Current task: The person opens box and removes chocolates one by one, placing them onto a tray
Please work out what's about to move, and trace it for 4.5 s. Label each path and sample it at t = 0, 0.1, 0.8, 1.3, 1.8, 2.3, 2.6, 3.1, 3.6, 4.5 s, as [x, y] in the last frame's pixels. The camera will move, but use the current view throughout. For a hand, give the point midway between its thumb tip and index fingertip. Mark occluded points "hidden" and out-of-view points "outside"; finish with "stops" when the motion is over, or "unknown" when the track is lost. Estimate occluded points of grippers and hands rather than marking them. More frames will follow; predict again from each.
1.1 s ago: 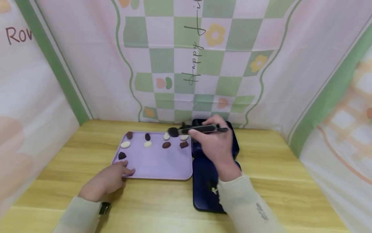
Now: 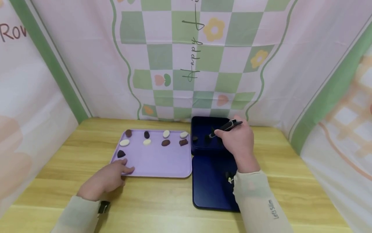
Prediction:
black tongs: [223, 129] [219, 131] [215, 131] [221, 131] [226, 128] [226, 123] [207, 127] [167, 136] [162, 137] [214, 115]
small dark ridged chocolate: [195, 138] [195, 138] hidden hidden hidden [198, 124] [180, 132] [149, 146] [147, 149] [145, 152]
right hand: [229, 130] [225, 130] [222, 131] [227, 130] [232, 127] [236, 121] [215, 125] [172, 136] [167, 138] [222, 114]

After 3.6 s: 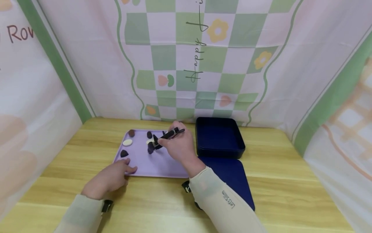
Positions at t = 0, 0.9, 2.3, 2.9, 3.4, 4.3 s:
black tongs: [166, 138] [217, 116] [223, 125] [231, 119] [205, 120] [173, 135]
dark oval chocolate: hidden hidden hidden [214, 138] [187, 134] [167, 150]
right hand: [171, 138] [225, 116] [228, 125] [237, 116] [212, 119] [180, 136]

